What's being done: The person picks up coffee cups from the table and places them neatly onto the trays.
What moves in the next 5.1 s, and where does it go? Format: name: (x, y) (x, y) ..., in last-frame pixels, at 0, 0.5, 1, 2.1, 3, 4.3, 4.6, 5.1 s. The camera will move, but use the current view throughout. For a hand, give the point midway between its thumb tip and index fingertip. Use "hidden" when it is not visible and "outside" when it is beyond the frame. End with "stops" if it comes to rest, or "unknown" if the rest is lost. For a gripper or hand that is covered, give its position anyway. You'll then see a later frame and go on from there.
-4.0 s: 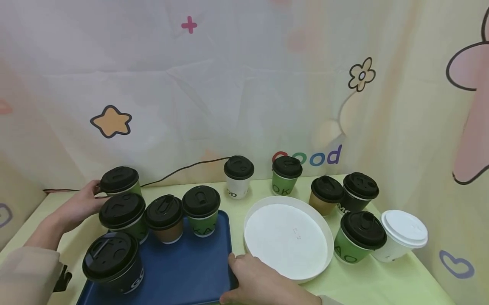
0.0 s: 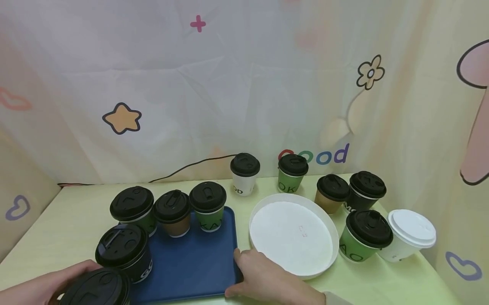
green coffee cup with black lid: (96, 291) hidden hidden (182, 253) (175, 252) (169, 253) stops

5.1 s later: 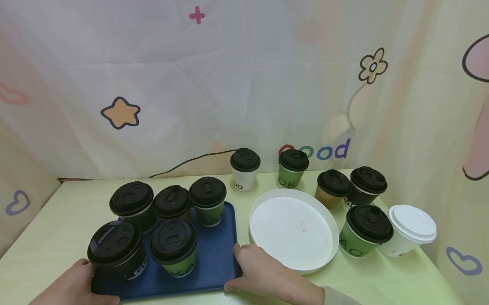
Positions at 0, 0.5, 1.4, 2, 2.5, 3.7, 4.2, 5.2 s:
white coffee cup with black lid: (244, 169) (244, 169) (244, 169) (245, 170) (245, 169) (242, 177) (240, 193) (211, 239)
right hand: (230, 264) (225, 257) (256, 166) (253, 164) (250, 166) (247, 175) (245, 193) (218, 233)

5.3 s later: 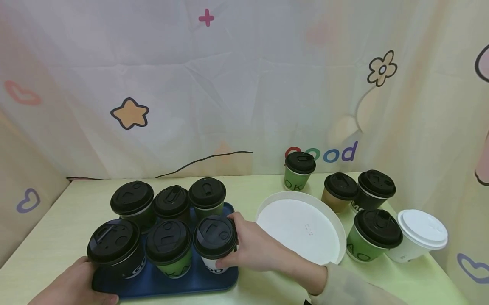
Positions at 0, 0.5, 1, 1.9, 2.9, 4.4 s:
green coffee cup with black lid: (170, 249) (170, 249) (170, 249) (158, 240) (140, 225) (139, 226)
white coffee cup with black lid: (215, 243) (214, 243) (213, 243) (202, 236) (181, 221) (181, 221)
blue rectangular tray: (169, 250) (169, 250) (169, 250) (158, 242) (142, 230) (141, 230)
left hand: (131, 266) (131, 268) (131, 268) (119, 262) (101, 246) unknown
right hand: (223, 236) (223, 236) (234, 267) (223, 263) (205, 248) (295, 218)

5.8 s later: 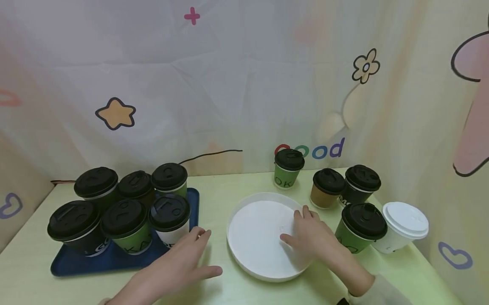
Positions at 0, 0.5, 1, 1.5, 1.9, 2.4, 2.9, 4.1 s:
white round tray: (271, 236) (259, 240) (255, 237) stops
left hand: (220, 244) (227, 242) (226, 236) stops
right hand: (288, 220) (277, 229) (273, 233) (270, 230) (276, 232) (291, 233) (320, 253) (346, 223)

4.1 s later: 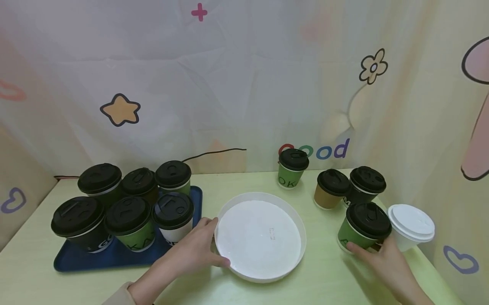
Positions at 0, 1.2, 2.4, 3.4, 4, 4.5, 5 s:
green coffee cup with black lid: (364, 228) (307, 211) (242, 219) (230, 214) stops
right hand: (350, 225) (299, 213) (242, 219) (232, 213) (263, 214) (297, 231) (332, 241)

